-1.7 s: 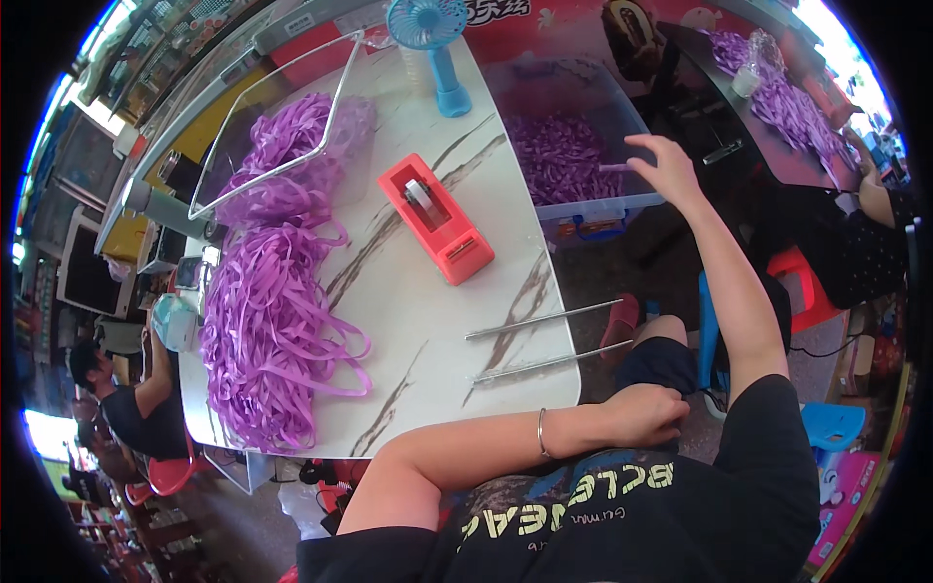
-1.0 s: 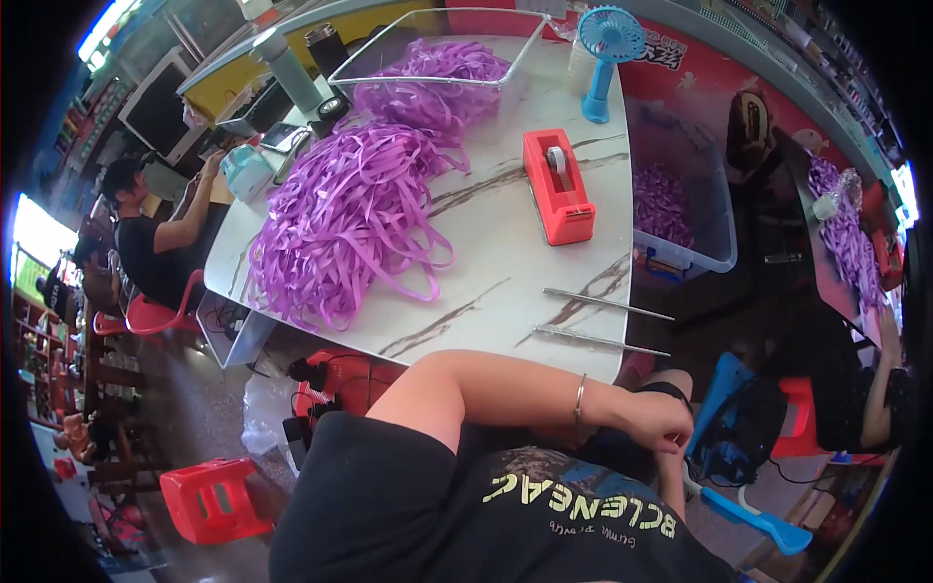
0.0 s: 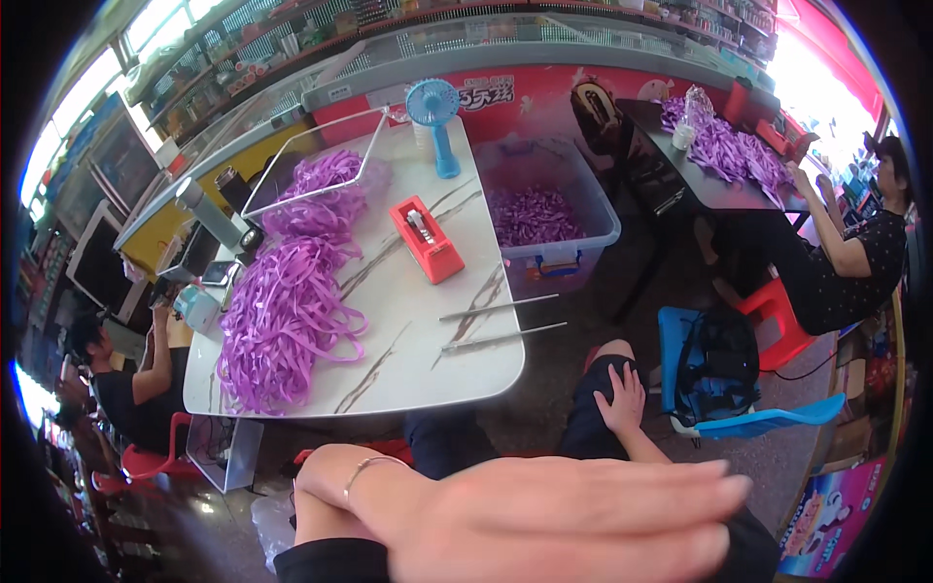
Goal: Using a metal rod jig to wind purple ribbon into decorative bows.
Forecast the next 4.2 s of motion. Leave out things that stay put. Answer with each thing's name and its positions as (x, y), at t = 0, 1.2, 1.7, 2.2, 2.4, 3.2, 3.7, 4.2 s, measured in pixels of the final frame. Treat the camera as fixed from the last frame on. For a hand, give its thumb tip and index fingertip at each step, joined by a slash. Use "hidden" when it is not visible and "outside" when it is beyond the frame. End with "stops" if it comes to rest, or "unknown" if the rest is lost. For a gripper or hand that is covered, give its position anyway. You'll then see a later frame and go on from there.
small tangle of purple ribbons: hidden (299, 262) (378, 297) (377, 277) (394, 271) (410, 333) (436, 331) (349, 266)
left hand: outside (296, 266)/(282, 267) (412, 316)/(404, 310) (343, 256)/(332, 244) (373, 275)/(370, 268) (364, 269)/(363, 250) (431, 353)/(429, 330) (329, 259)/(328, 246)
right hand: (598, 397)/(614, 367) (598, 374)/(608, 353) unknown

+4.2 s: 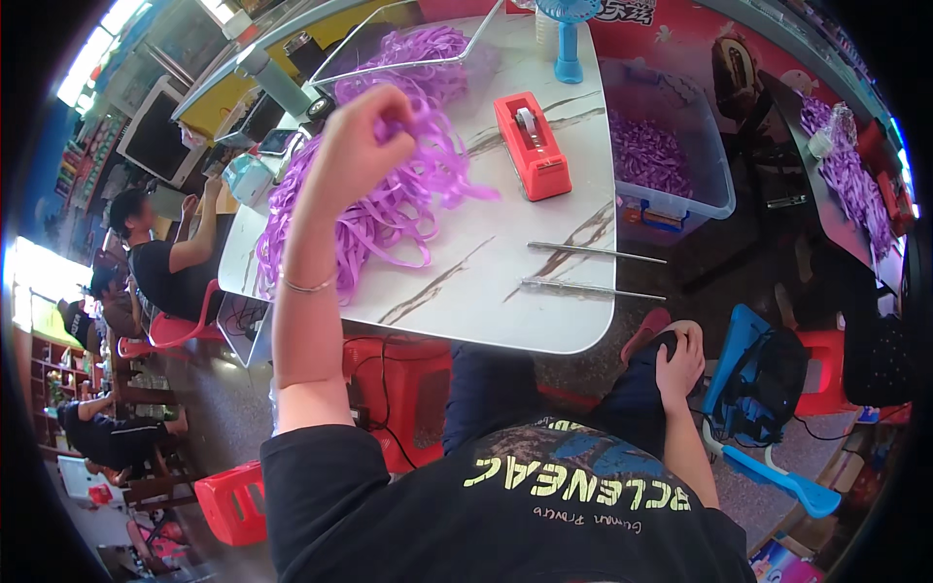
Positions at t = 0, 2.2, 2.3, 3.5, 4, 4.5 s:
small tangle of purple ribbons: (432, 157) (472, 212) (476, 210) (491, 216) stops
left hand: (406, 144)/(408, 128) (325, 51)/(352, 44) (358, 67)/(378, 59) outside outside outside

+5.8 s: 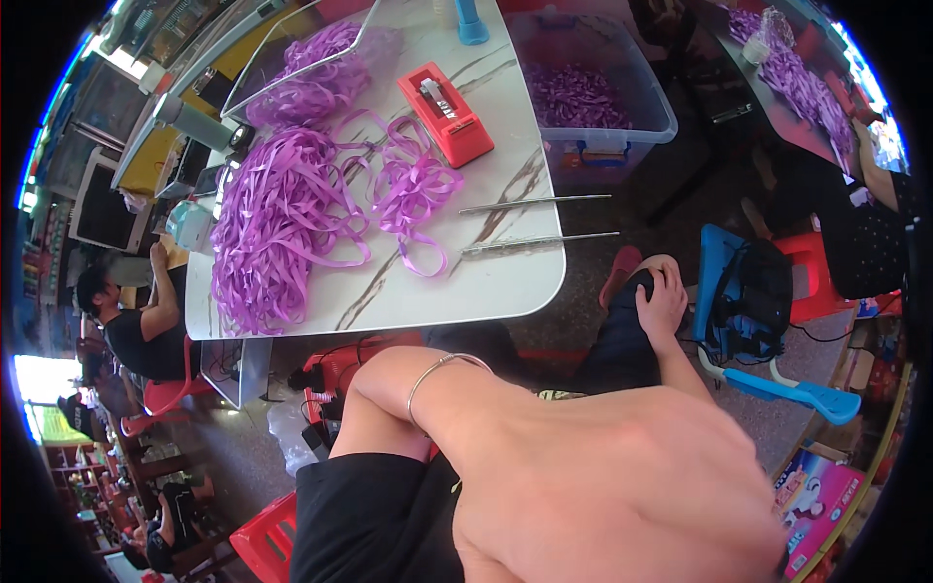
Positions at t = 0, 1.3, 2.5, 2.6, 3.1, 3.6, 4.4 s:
purple ribbon loop: hidden hidden (592, 227) (598, 243) (624, 274) (669, 318) (653, 301)
left hand: outside (383, 186)/(380, 183) (586, 199)/(627, 185) (594, 211)/(629, 197) (575, 241)/(600, 241) (650, 314)/(669, 291) (641, 275)/(657, 287)
right hand: (644, 288)/(655, 269) (643, 290)/(655, 269) (596, 303)/(604, 252) (588, 307)/(598, 264) (649, 297)/(646, 272) (681, 292)/(676, 286) (667, 278)/(673, 270)

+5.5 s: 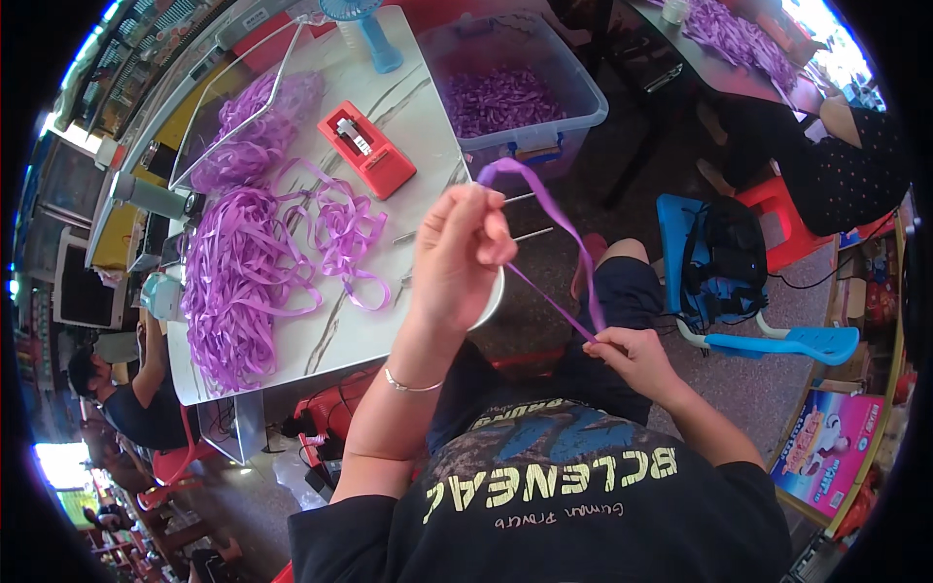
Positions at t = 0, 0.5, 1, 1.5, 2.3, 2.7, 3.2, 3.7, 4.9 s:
purple ribbon loop: (561, 233) (551, 262) (571, 288) (554, 284) (561, 253) (561, 228) (527, 217) (524, 237) (549, 319)
left hand: (463, 192)/(489, 201) (432, 244)/(440, 265) (504, 270)/(502, 291) (538, 256)/(534, 276) (539, 198)/(546, 206) (508, 170)/(511, 174) (516, 196)/(509, 193) (515, 199)/(507, 196) (510, 190)/(503, 189)
right hand: (594, 348)/(591, 343) (648, 302)/(650, 295) (645, 280)/(647, 275) (567, 270)/(565, 260) (597, 244)/(592, 259) (562, 201)/(549, 208) (531, 225)/(523, 230) (538, 272)/(528, 274) (581, 438)/(573, 432)

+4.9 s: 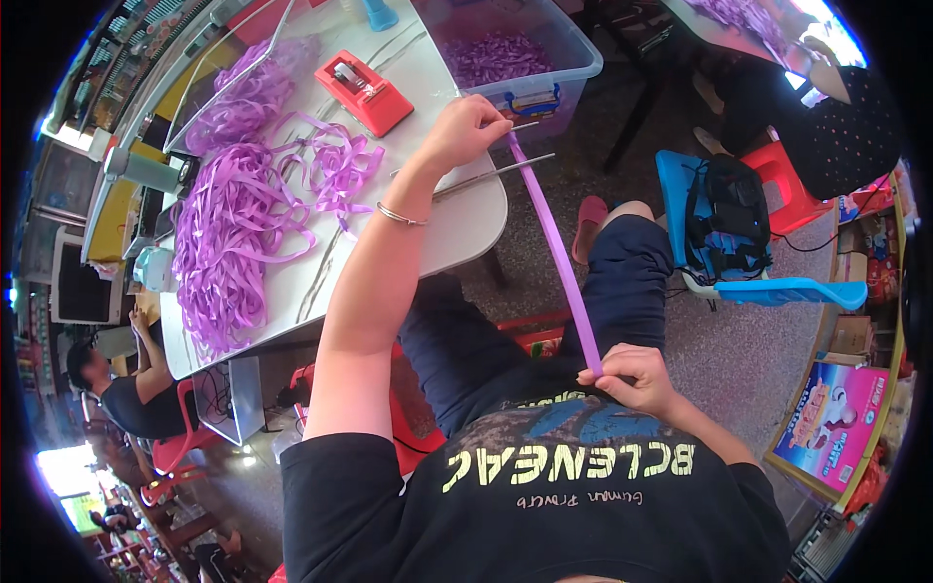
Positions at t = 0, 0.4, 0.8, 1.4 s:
purple ribbon loop: (555, 251) (571, 239) (497, 70) (532, 172)
right hand: (596, 382)/(588, 376) (652, 393)/(624, 352) outside (530, 196)/(526, 212)

